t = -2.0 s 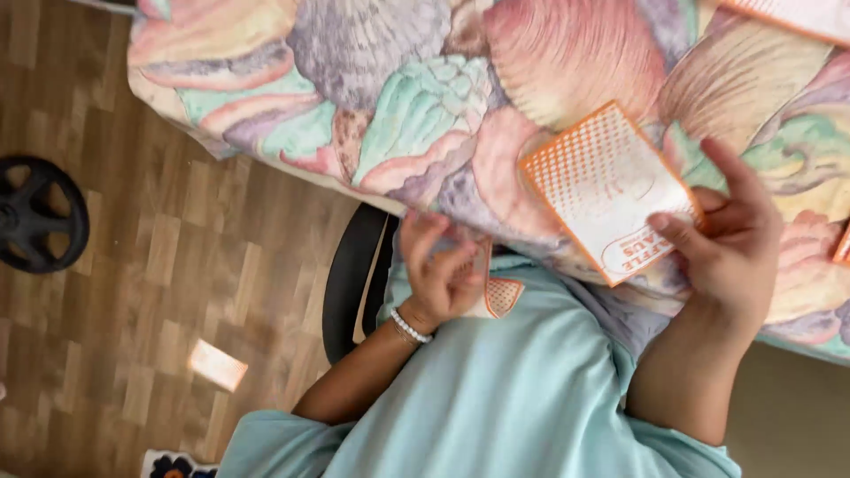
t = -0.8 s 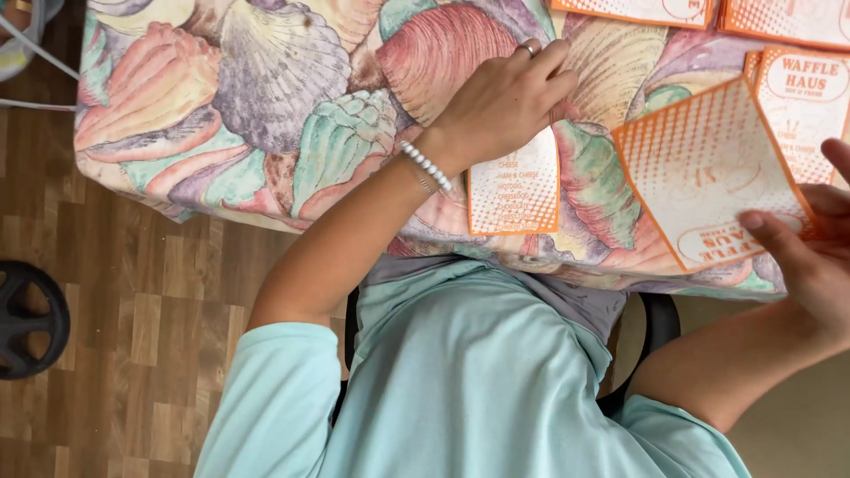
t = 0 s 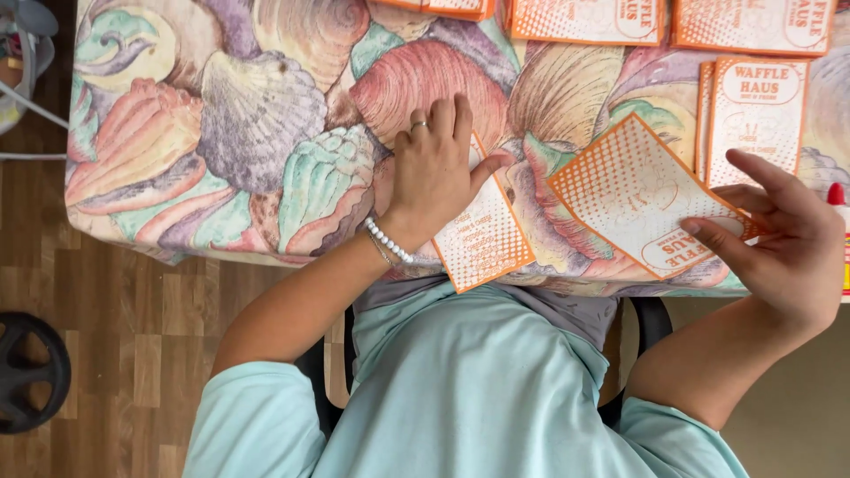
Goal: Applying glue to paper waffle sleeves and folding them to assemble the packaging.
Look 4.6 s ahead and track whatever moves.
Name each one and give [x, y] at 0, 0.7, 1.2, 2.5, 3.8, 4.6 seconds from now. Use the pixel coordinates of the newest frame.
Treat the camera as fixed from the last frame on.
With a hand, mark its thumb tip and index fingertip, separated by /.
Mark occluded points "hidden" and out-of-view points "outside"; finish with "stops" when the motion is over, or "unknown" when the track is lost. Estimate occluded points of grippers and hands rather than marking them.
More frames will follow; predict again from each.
orange and white waffle sleeve: [644, 197] [642, 220] [609, 163] [591, 206] [588, 216] [588, 214]
folded paper waffle sleeve sheet: [478, 226] [493, 204] [515, 130] stops
orange and white waffle sleeve: [757, 129] [757, 129] [757, 129] [757, 129] [757, 129] outside
left hand: [515, 156]/[458, 96] [553, 174]/[530, 136] [532, 71]/[534, 93] [518, 165]/[517, 164] [527, 179]/[528, 180] [528, 176]/[523, 179]
right hand: [693, 228]/[738, 155] [688, 237]/[716, 170] [647, 164]/[656, 103] [658, 181]/[735, 133] [547, 176]/[551, 173] outside

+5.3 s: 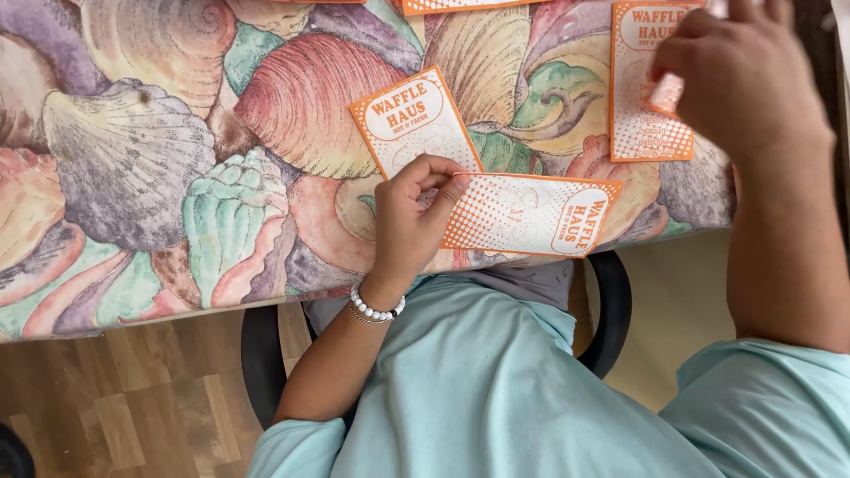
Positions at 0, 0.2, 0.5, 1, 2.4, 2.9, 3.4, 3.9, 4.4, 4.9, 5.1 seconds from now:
orange and white waffle sleeve: [529, 214] [526, 211] [524, 212] [529, 213] [523, 223] [538, 235] [547, 240] [678, 72] [665, 72] [664, 82] [673, 75]
folded paper waffle sleeve sheet: [420, 141] [420, 141] [420, 141] [420, 141] [420, 141] [420, 141] [420, 141] [427, 155] [445, 157] [477, 144] [489, 142]
orange and white waffle sleeve: [675, 80] [663, 64] [660, 74] [663, 80] [663, 80] [663, 80] [663, 80] hidden hidden hidden hidden
left hand: [465, 176]/[461, 178] [460, 175]/[456, 177] [461, 175]/[459, 179] [460, 180]/[456, 181] [467, 191]/[465, 188] [463, 191]/[461, 188] [467, 187]/[464, 166] [480, 233]/[456, 186] [478, 228]/[479, 225] [492, 210]/[501, 213] [493, 210]/[510, 210]
right hand: [695, 73]/[653, 73] [647, 99]/[619, 71] [644, 127]/[659, 77] [558, 195]/[610, 105] [482, 185]/[497, 180] [739, 127]/[710, 139] [583, 219]/[595, 156] [748, 53]/outside [600, 71]/outside [622, 81]/outside [623, 79]/outside

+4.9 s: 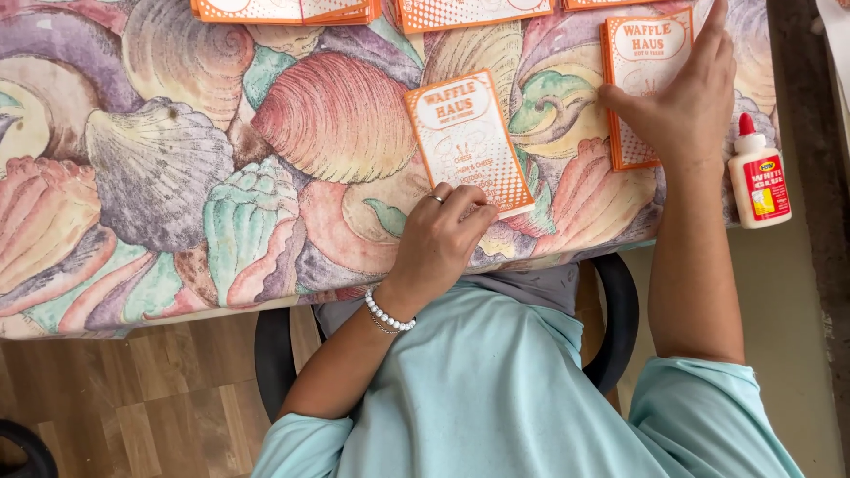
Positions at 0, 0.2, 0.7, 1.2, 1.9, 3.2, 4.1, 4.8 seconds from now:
folded paper waffle sleeve sheet: [469, 147] [480, 145] [483, 142] [498, 126] [518, 123] stops
white glue bottle with red nozzle: [758, 182] [758, 182] [758, 182] [758, 182] [758, 182] [752, 220] [545, 147] [545, 151]
left hand: [484, 208]/[492, 212] [485, 208]/[501, 208] [496, 204]/[501, 206] [459, 201]/[425, 178] [474, 230]/[458, 186] [449, 228]/[460, 204] [452, 229]/[443, 204] [446, 223]/[448, 206]
right hand: [611, 87]/outside [611, 85]/outside [646, 98]/[664, 77] [552, 186]/[558, 150] [600, 160]/[612, 134] [828, 212]/[757, 186] [579, 128]/[547, 121] [579, 133]/[544, 131]

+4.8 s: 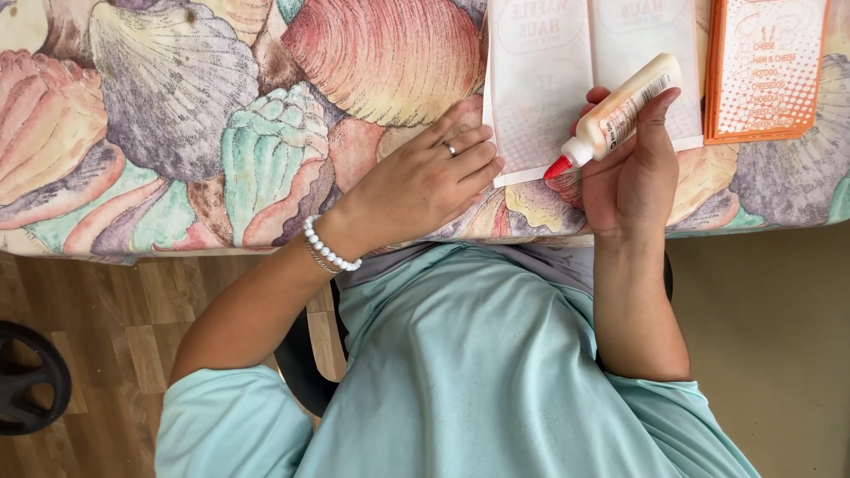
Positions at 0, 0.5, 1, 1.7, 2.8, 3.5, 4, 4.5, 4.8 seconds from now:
white glue bottle with red nozzle: [623, 112] [623, 112] [624, 112] [630, 113] [532, 80] [653, 121] [585, 143] [584, 144] [604, 145]
left hand: [493, 184]/[497, 165] [470, 228]/[501, 184] [476, 230]/[496, 184] [490, 230]/[511, 187] [487, 232]/[506, 184] [491, 241]/[502, 188] [489, 249]/[498, 188] stops
right hand: [671, 93]/[622, 88] [673, 95]/[621, 97] [675, 94]/[627, 93] [682, 92]/[629, 84] [510, 66]/[523, 68] [661, 130]/[668, 80] [572, 160]/[587, 123] [569, 158]/[588, 123] [594, 156]/[615, 123]

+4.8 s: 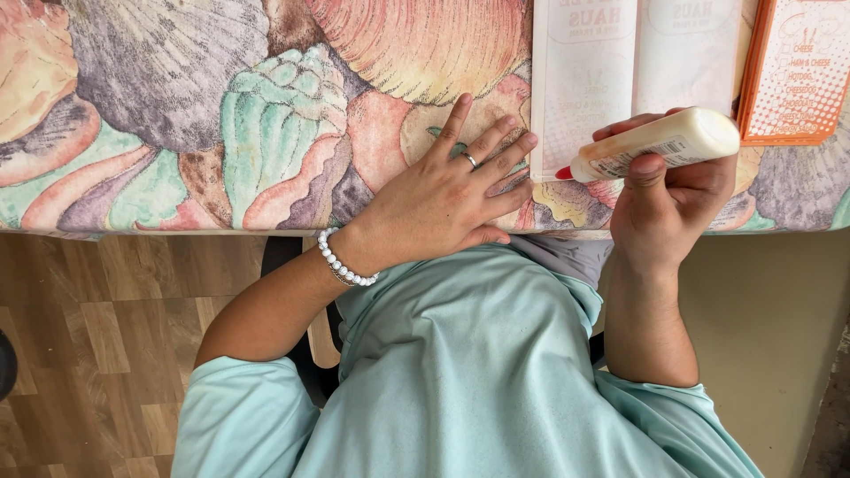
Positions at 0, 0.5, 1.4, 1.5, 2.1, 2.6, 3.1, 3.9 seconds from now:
white glue bottle with red nozzle: [657, 145] [705, 146] [786, 152] [791, 153] [822, 151] [825, 157] [831, 165] [675, 115]
right hand: [648, 156]/[665, 121] [699, 157]/[723, 126] [810, 146]/[786, 138] [821, 150]/[799, 137] outside outside outside [709, 104]/[688, 87]

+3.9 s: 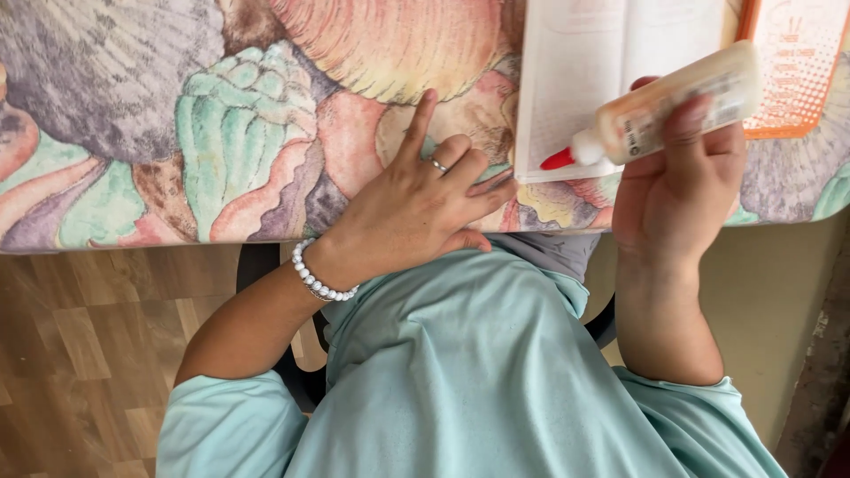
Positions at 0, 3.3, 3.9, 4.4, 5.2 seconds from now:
white glue bottle with red nozzle: [668, 110] hidden [839, 167] [849, 177] [849, 177]
left hand: [490, 253]/[511, 179] [477, 259]/[501, 183] [480, 260]/[502, 179] [436, 118]/[466, 53] [466, 35]/outside
right hand: [704, 100]/[681, 80] outside outside [690, 134]/[689, 37] [657, 104]/[657, 41]

